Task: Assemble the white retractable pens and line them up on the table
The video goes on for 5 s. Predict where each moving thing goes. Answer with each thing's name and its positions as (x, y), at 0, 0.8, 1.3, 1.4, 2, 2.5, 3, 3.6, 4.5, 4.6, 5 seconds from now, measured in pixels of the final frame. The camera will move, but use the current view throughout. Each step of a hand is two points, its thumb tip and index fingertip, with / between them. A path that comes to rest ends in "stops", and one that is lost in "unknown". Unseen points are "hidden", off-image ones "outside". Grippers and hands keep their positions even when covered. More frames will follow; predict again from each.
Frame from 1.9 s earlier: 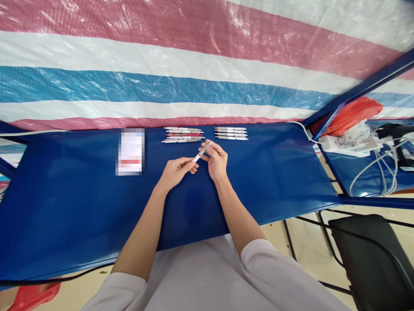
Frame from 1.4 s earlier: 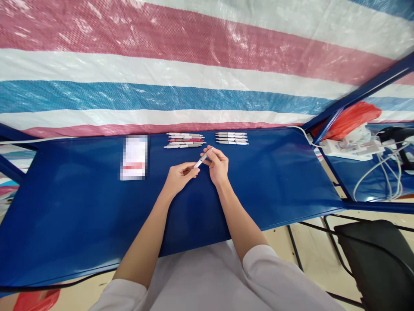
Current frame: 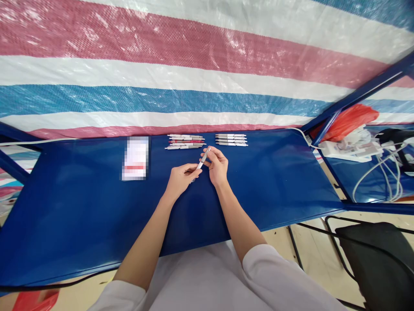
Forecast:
white pen barrel: (197, 170) (196, 168) (195, 175) (195, 175) (193, 183) (195, 175) (193, 181) (191, 186) (186, 173) (186, 172) (185, 167)
grey pen grip section: (205, 156) (204, 154) (204, 155) (204, 156) (203, 159) (203, 159) (202, 160) (204, 156) (206, 147) (203, 149) (195, 149)
dark ink refill: hidden hidden hidden hidden hidden hidden hidden (198, 170) (181, 155) (180, 154) (179, 150)
left hand: (202, 171)/(201, 167) (201, 167)/(199, 165) (203, 170)/(201, 166) (203, 170)/(202, 167) (200, 174)/(203, 170) (203, 174)/(202, 168) (200, 173)/(203, 171) (198, 175)/(202, 169) (185, 166)/(186, 159) (185, 163)/(185, 157) (184, 159)/(183, 154)
right hand: (208, 152)/(208, 148) (206, 150)/(207, 145) (205, 151)/(206, 146) (206, 151)/(207, 146) (204, 154)/(204, 148) (206, 154)/(207, 147) (204, 156)/(204, 148) (207, 152)/(207, 144) (203, 147)/(199, 142) (201, 150)/(196, 147) (196, 152)/(191, 152)

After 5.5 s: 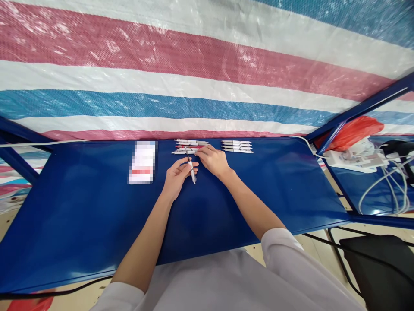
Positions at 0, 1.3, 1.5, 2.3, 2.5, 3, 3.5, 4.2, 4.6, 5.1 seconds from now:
white pen barrel: (192, 173) (199, 187) (197, 190) (192, 180) (189, 172) (190, 172) (192, 171) (193, 172) (190, 172) (189, 172)
dark ink refill: (188, 155) (206, 177) (205, 178) (215, 168) (211, 173) (208, 175) (208, 173) (205, 173) (204, 172) (212, 171)
left hand: (192, 165)/(191, 159) (206, 185)/(203, 176) (207, 185)/(203, 178) (195, 174)/(195, 169) (189, 167)/(188, 162) (190, 170)/(189, 164) (198, 172)/(194, 169) (196, 172)/(194, 168) (190, 169)/(189, 162) (191, 169)/(190, 161)
right hand: (201, 155)/(195, 155) (211, 171)/(211, 167) (209, 175)/(211, 171) (225, 157)/(223, 151) (218, 162)/(217, 156) (213, 165)/(212, 160) (215, 161)/(216, 157) (214, 162)/(213, 157) (210, 164)/(209, 159) (210, 171)/(207, 166)

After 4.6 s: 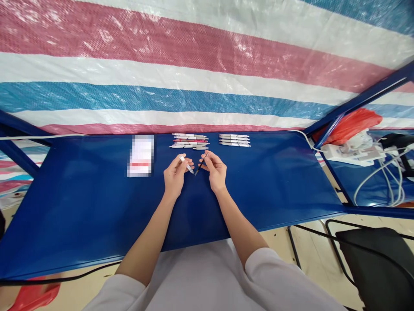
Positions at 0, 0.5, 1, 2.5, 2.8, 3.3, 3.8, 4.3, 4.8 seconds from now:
white pen barrel: (187, 165) (186, 165) (187, 166) (191, 171) (195, 171) (195, 171) (195, 170) (192, 167) (187, 163)
dark ink refill: (201, 164) (208, 163) (206, 164) (207, 157) (207, 155) (202, 162) (202, 161) (198, 160) (191, 153)
left hand: (187, 161)/(186, 155) (188, 161)/(187, 154) (188, 162)/(187, 153) (195, 168)/(195, 163) (200, 171)/(200, 167) (201, 172)/(200, 166) (200, 170)/(199, 165) (197, 168)/(196, 163) (192, 163)/(191, 160)
right hand: (207, 157)/(206, 152) (206, 163)/(203, 158) (208, 162)/(204, 158) (219, 145)/(218, 140) (217, 144)/(216, 138) (205, 156)/(206, 153) (204, 156)/(207, 155) (201, 155)/(203, 153) (198, 150)/(199, 147)

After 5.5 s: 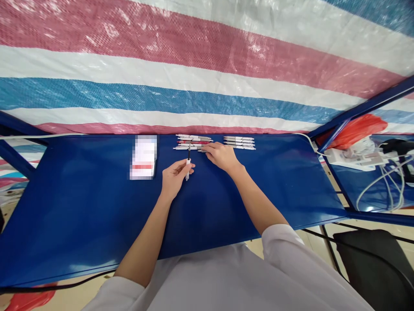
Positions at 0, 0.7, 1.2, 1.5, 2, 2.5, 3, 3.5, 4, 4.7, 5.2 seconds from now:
white pen barrel: (188, 169) (189, 170) (187, 171) (192, 175) (192, 176) (194, 176) (201, 174) (203, 174) (204, 175) (203, 173) (204, 170)
grey pen grip section: (203, 150) (203, 157) (209, 162) (210, 164) (211, 164) (214, 160) (225, 151) (227, 151) (223, 154) (213, 161) (213, 162)
dark ink refill: (190, 152) (191, 153) (185, 152) (190, 155) (191, 158) (196, 157) (209, 161) (212, 163) (211, 165) hidden hidden
left hand: (192, 165)/(190, 160) (194, 166)/(192, 161) (190, 165)/(188, 160) (195, 169)/(193, 163) (196, 171)/(194, 165) (198, 171)/(197, 165) (206, 174)/(205, 169) (208, 176)/(206, 170) (210, 176)/(208, 170) (208, 174)/(208, 168) (208, 171)/(208, 166)
right hand: (207, 151)/(201, 150) (204, 157)/(200, 157) (208, 160)/(207, 155) (211, 163)/(211, 159) (213, 163)/(212, 155) (216, 158)/(217, 153) (230, 147)/(233, 144) (234, 147)/(237, 144) (227, 151)/(230, 149) (215, 159)/(219, 158) (215, 157)/(218, 157)

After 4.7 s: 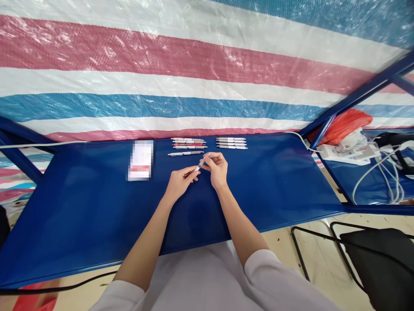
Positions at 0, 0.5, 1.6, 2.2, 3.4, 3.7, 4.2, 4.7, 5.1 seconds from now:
white pen barrel: (195, 172) (197, 169) (194, 180) (193, 181) (196, 174) (196, 175) (196, 175) (192, 183) (197, 175)
left hand: (199, 171)/(200, 168) (200, 170)/(201, 165) (202, 174)/(205, 174) (201, 174)/(203, 173) (201, 174)/(202, 171) (200, 173)/(202, 170) (201, 174)/(202, 171) (198, 175)/(202, 176) (199, 175)/(201, 172)

